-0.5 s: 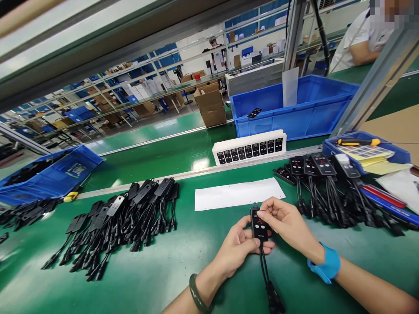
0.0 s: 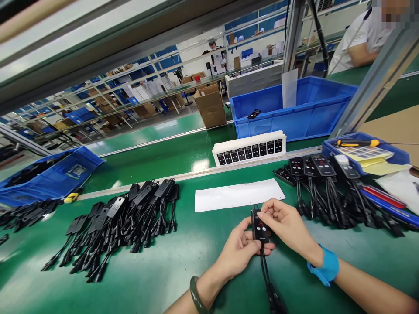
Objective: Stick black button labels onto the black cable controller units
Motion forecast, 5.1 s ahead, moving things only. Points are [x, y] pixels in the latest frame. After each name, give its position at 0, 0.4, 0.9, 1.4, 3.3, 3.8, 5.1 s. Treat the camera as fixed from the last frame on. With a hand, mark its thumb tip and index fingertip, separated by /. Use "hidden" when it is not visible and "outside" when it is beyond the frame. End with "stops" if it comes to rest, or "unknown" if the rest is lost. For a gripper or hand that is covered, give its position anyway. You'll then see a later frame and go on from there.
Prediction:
black cable controller unit: [261, 228] [259, 226] [251, 223] [247, 217] hidden hidden hidden
bunch of black cable controllers: hidden hidden hidden hidden hidden [273, 228] [263, 244]
left hand: [269, 240]/[262, 221] [268, 241]/[261, 224] [247, 218]/[254, 215] [243, 217]/[242, 204] [267, 239]/[266, 230] [258, 237]/[254, 209] [272, 268]/[261, 236]
right hand: [257, 213]/[263, 216] [257, 211]/[257, 202] [251, 236]/[246, 202] [249, 226]/[244, 202] [290, 171]/[293, 157] [280, 232]/[258, 202] [278, 207]/[265, 187]

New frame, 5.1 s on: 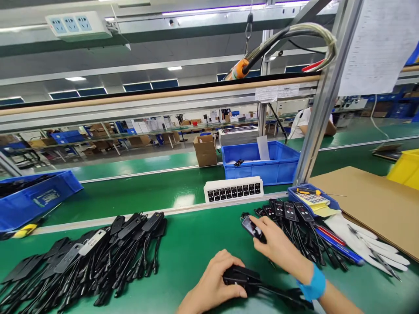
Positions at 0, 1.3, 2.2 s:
left hand: [253, 303]/[244, 273] outside/[251, 260] outside/[247, 249]
right hand: [258, 243]/[247, 223] [284, 233]/[282, 235] [262, 263]/[274, 278]

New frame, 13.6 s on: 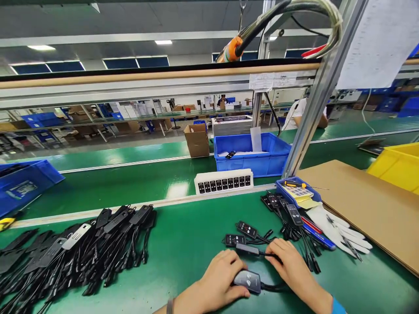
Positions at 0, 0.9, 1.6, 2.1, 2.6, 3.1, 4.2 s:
bunch of black cable controllers: [247, 281] [237, 263] [241, 269] [242, 266] stops
labelled black cable controller: hidden hidden hidden hidden [281, 208] [263, 218] hidden
left hand: [250, 299]/[246, 273] [234, 278]/[241, 250] [241, 287]/[248, 255] [239, 287]/[244, 244] [235, 289]/[243, 244] [237, 289]/[243, 243] [239, 298]/[244, 245]
right hand: [265, 256]/[267, 260] [255, 243]/[253, 243] [293, 221]/[299, 221] [264, 232]/[263, 234] [284, 222]/[288, 225] [278, 231]/[273, 227] [254, 240]/[253, 227]

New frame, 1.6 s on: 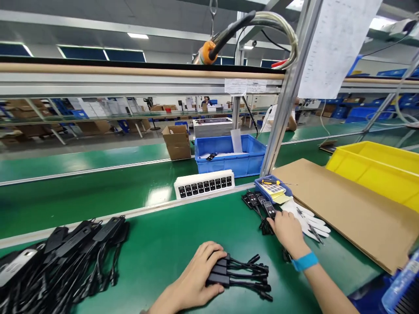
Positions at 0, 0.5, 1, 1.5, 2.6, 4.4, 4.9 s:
bunch of black cable controllers: [223, 271] [223, 268] [223, 267] [223, 266] [224, 268] [236, 240] [247, 256]
labelled black cable controller: hidden hidden [259, 205] [243, 217] hidden hidden hidden
left hand: [222, 290]/[228, 256] [221, 290]/[225, 246] [217, 293]/[224, 245] [219, 292]/[223, 245] [221, 301]/[224, 247] [243, 253]/[238, 207] [252, 293]/[260, 233]
right hand: [270, 217]/[275, 216] [244, 231]/[243, 233] [262, 219]/[266, 221] [256, 228]/[252, 224] [235, 239]/[234, 227] [212, 293]/[226, 221] [277, 245]/[270, 228]

